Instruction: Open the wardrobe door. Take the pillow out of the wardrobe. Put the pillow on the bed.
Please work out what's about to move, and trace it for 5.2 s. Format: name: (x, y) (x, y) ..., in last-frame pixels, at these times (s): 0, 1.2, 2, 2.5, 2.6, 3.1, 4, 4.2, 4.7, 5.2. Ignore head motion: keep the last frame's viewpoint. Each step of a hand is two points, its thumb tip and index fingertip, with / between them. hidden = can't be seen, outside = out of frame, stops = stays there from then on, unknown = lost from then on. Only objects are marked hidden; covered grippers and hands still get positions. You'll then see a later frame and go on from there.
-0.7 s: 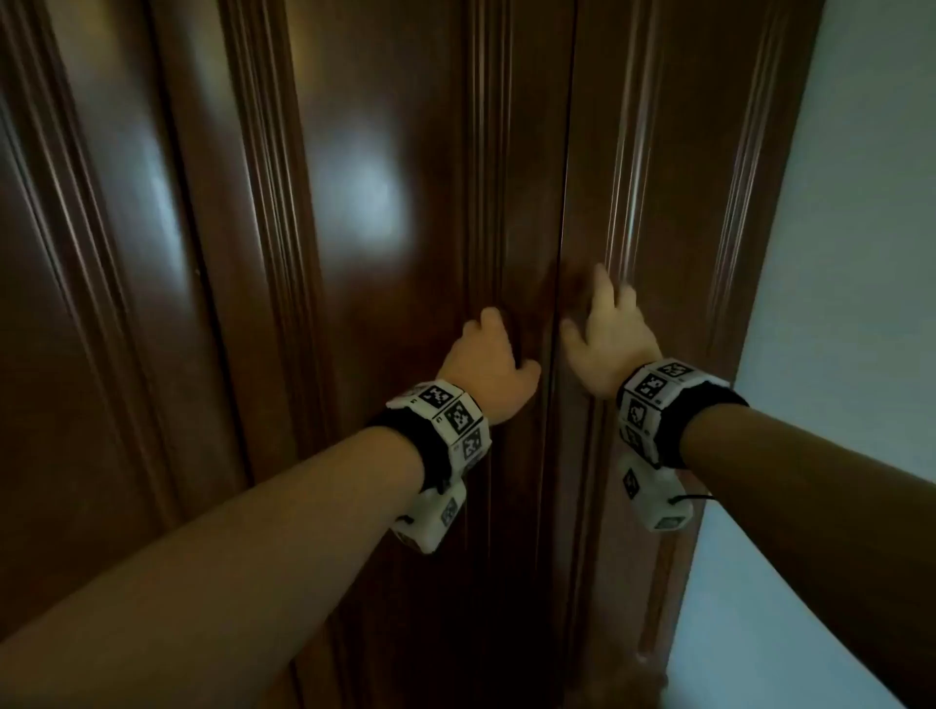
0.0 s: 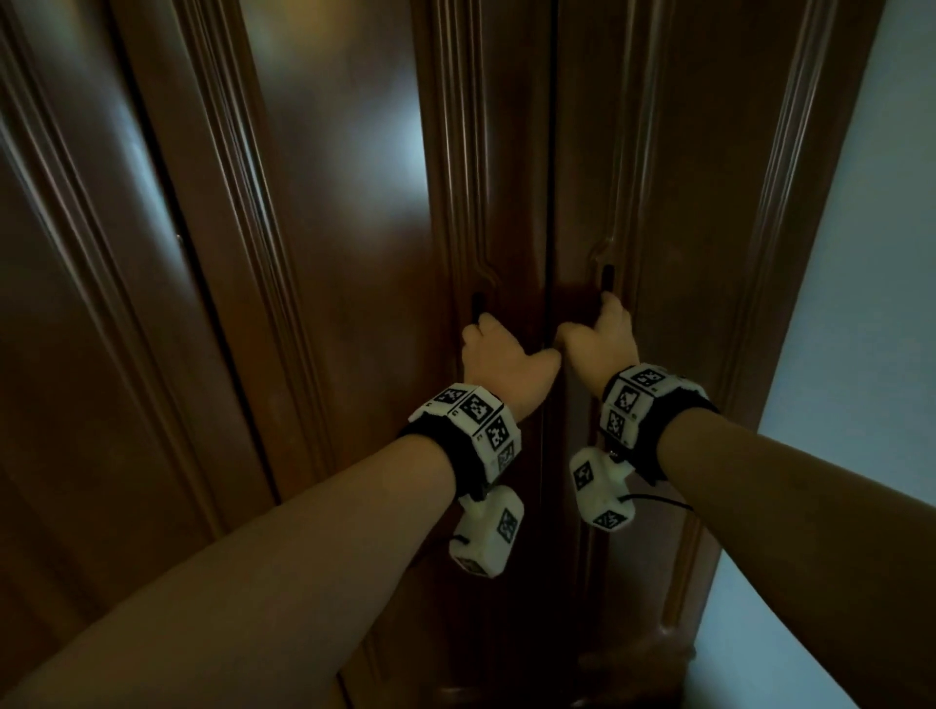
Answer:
dark wooden wardrobe door: (392, 314) (228, 388) (65, 377) outside outside outside hidden hidden hidden hidden
dark wooden wardrobe door: (680, 307) (885, 343) (915, 299) (931, 274) stops
blue plaid pillow: hidden (533, 241) (533, 241) (533, 241) (533, 241) (533, 241) (533, 241) (520, 237) (558, 252) (873, 575)
left hand: (557, 349)/(489, 318) (360, 513)/(288, 481) unknown
right hand: (558, 327)/(607, 292) outside unknown

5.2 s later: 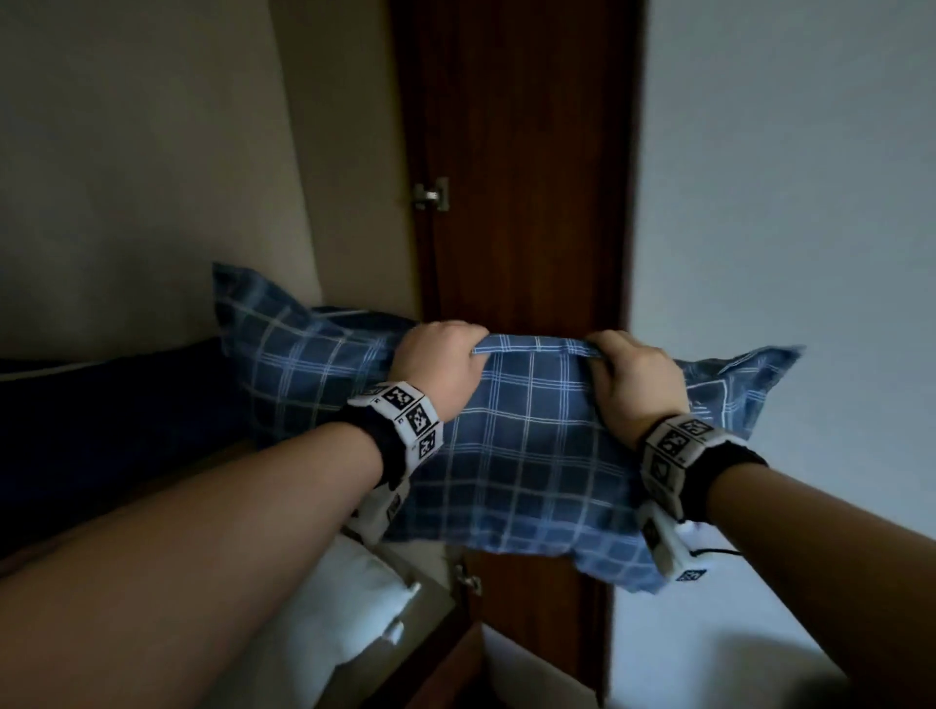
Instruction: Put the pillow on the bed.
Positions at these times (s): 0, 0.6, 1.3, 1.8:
blue plaid pillow: (497, 431) outside hidden hidden
left hand: (479, 350)/(476, 363) outside unknown
right hand: (590, 355)/(583, 345) outside unknown

